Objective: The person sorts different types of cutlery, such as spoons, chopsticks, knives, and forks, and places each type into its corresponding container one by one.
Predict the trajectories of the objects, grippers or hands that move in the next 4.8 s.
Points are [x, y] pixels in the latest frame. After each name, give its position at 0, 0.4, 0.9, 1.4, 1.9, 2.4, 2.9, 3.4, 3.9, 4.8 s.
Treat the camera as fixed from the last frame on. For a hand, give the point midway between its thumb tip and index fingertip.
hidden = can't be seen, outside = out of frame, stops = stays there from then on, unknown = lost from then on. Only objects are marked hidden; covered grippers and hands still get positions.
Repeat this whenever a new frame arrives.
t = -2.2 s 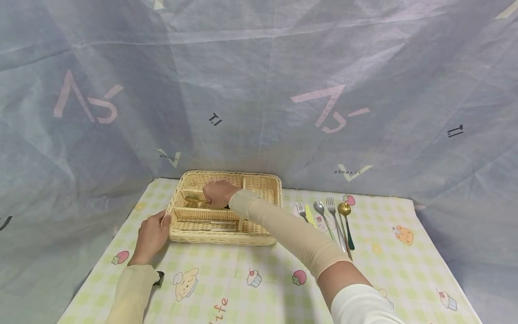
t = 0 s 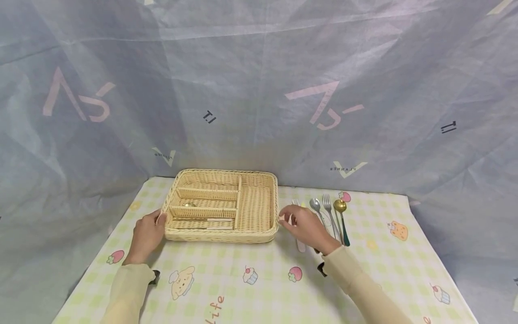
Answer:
gold spoon with dark green handle: [343, 222] [343, 222] [343, 222] [343, 222] [344, 222] [345, 223] [347, 225] [352, 230] [354, 236] [358, 245]
right hand: [280, 219] [307, 230] [347, 225] [347, 222] [345, 224] [347, 228] [352, 230] [355, 237] [357, 244] [361, 252]

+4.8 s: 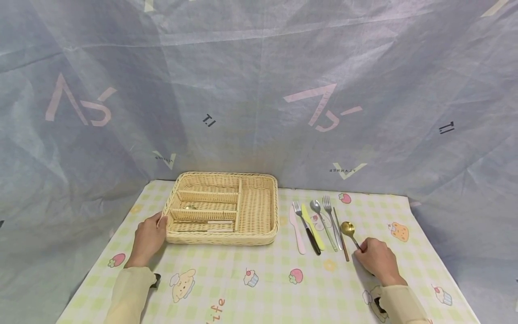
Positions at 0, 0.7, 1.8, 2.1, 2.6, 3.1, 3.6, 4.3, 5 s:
gold spoon with dark green handle: [359, 247] [357, 249] [309, 219] [288, 208] [251, 200] [227, 199] [211, 197] [206, 203] [205, 207]
right hand: [362, 254] [359, 257] [313, 224] [291, 213] [255, 206] [234, 201] [215, 200] [211, 201] [211, 204]

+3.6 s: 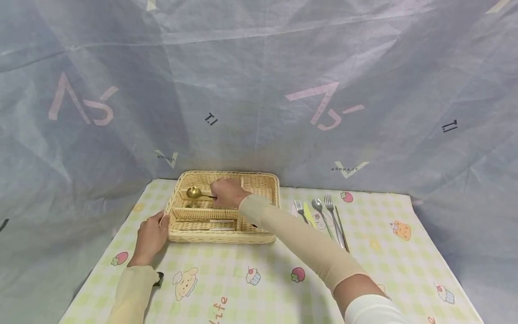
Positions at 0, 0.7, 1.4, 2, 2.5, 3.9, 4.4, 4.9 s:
gold spoon with dark green handle: [213, 196] [208, 202] [207, 206] stops
right hand: [217, 199] [213, 200] [213, 203] [211, 204] [229, 203] [331, 229] [344, 223] [345, 225]

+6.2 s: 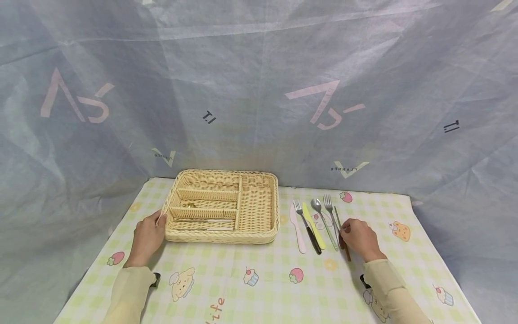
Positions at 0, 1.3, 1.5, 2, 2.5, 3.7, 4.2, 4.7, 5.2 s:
metal chopsticks with brown handles: [342, 233] [349, 237] [352, 239] [357, 243] [357, 237] [309, 214] [270, 208] [241, 209] [220, 214]
right hand: [344, 232] [353, 243] [354, 245] [360, 249] [358, 242] [313, 218] [276, 212] [251, 211] [232, 214]

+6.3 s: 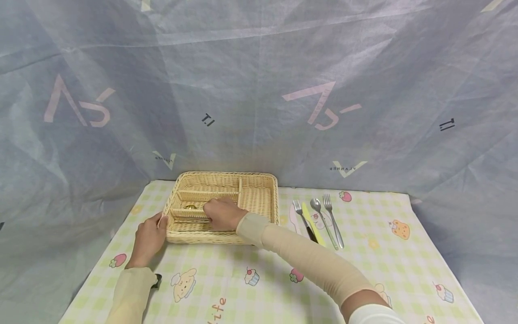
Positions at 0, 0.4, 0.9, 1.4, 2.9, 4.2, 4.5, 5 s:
right hand: [215, 220] [213, 222] [214, 223] [215, 222] [302, 221] [339, 224] [336, 224] [335, 223]

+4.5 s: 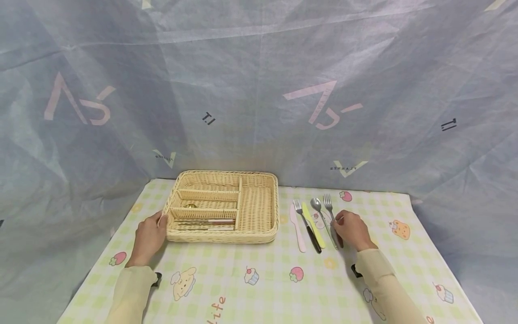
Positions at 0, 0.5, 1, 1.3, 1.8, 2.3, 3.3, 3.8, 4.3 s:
all-silver fork: [333, 219] [333, 219] [333, 219] [334, 220] [336, 222] [338, 225] [324, 212] [305, 201] [278, 194]
right hand: [336, 224] [335, 222] [336, 223] [338, 225] [340, 228] [342, 231] [324, 213] [304, 203] [277, 196]

